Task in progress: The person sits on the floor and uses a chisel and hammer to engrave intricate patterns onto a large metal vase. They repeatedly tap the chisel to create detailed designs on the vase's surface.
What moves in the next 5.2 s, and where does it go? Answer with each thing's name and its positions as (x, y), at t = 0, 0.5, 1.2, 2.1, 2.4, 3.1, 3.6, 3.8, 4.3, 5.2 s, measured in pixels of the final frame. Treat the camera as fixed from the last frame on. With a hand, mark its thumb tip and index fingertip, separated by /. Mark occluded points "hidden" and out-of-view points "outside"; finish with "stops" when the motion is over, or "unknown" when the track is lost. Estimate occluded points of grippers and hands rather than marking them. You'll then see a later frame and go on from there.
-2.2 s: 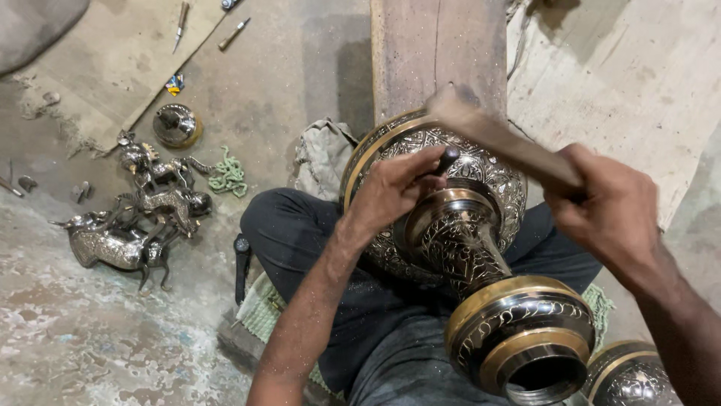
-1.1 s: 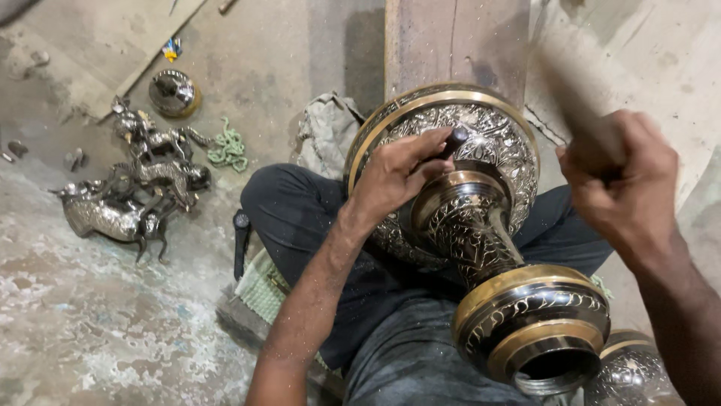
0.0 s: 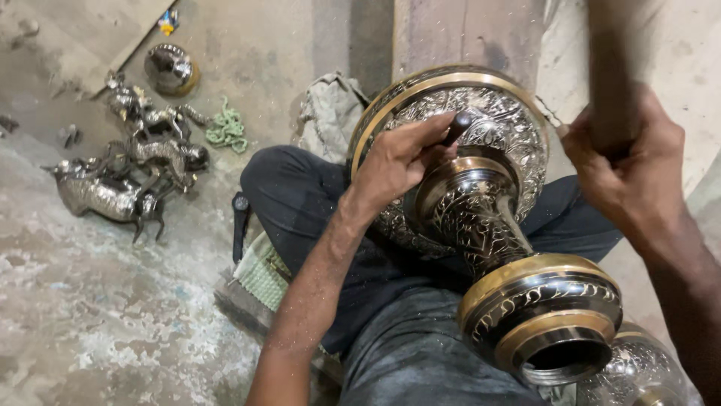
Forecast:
wooden mallet stick: (612, 73) (550, 106) (494, 120) (491, 120) (520, 102) (551, 85) (566, 66) (575, 69) (575, 63) (554, 75)
small dark metal chisel: (457, 126) (454, 128) (445, 140) (443, 141) (445, 132) (444, 132) (439, 135) (436, 136) (434, 137) (429, 142)
left hand: (448, 148)/(456, 112) (448, 152)/(452, 122) (443, 154)/(447, 120) (441, 156)/(442, 120) (440, 158)/(439, 123) (441, 156)/(440, 118) (431, 159)/(435, 123) (434, 162)/(431, 125) (434, 163)/(430, 128) (428, 167)/(422, 131)
right hand: (573, 134)/(582, 125) (579, 146)/(579, 140) (591, 146)/(589, 130) (589, 148)/(582, 131) (578, 130)/(585, 124) (562, 130)/(561, 130) (560, 127)/(569, 114) (549, 134)/(559, 124) (561, 131)/(565, 126) (552, 139)/(557, 126)

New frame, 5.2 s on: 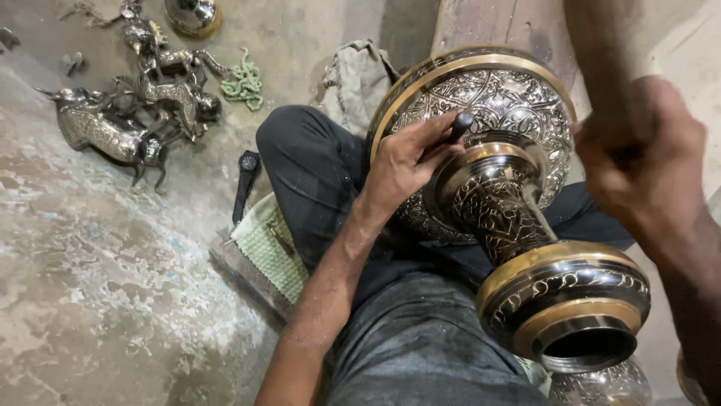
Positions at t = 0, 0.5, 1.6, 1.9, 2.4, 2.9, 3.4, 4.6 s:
wooden mallet stick: (606, 73) (530, 102) (556, 84) (506, 109) (474, 121) (464, 124) (460, 125) (429, 143)
small dark metal chisel: (460, 126) (456, 128) (447, 132) (443, 133) (440, 141) (436, 148) hidden hidden
left hand: (453, 152)/(456, 113) (454, 154)/(456, 120) (442, 151)/(447, 115) (446, 157)/(445, 126) (444, 158)/(443, 125) (444, 160)/(445, 133) (438, 159)/(441, 133) (429, 169)/(427, 147)
right hand: (589, 139)/(598, 127) (589, 134)/(568, 127) (576, 127)/(586, 118) (567, 136)/(578, 124) (583, 138)/(582, 122) (565, 148)/(565, 122) (549, 151)/(553, 121) (542, 148)/(548, 133)

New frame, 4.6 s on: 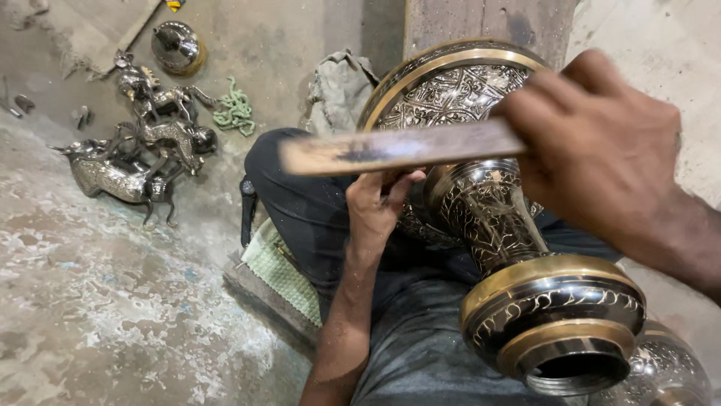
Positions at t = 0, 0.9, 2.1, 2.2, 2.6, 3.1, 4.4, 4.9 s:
wooden mallet stick: (408, 148) (411, 156) (401, 160) (402, 164) (426, 162) (422, 165) (683, 245) (650, 252)
small dark metal chisel: hidden hidden hidden hidden hidden hidden (536, 89) (562, 183)
left hand: (415, 173)/(409, 151) (407, 175)/(407, 165) (406, 181)/(405, 170) (401, 182)/(406, 170) (409, 183)/(398, 163) (406, 184)/(404, 170) (513, 125)/(544, 74) (534, 183)/(577, 181)
right hand: (528, 138)/(531, 121) (523, 157)/(509, 131) (526, 152)/(509, 133) (528, 150)/(512, 136) (525, 149)/(510, 130) (517, 158)/(504, 140) (592, 250)/(608, 256) (573, 294)/(582, 279)

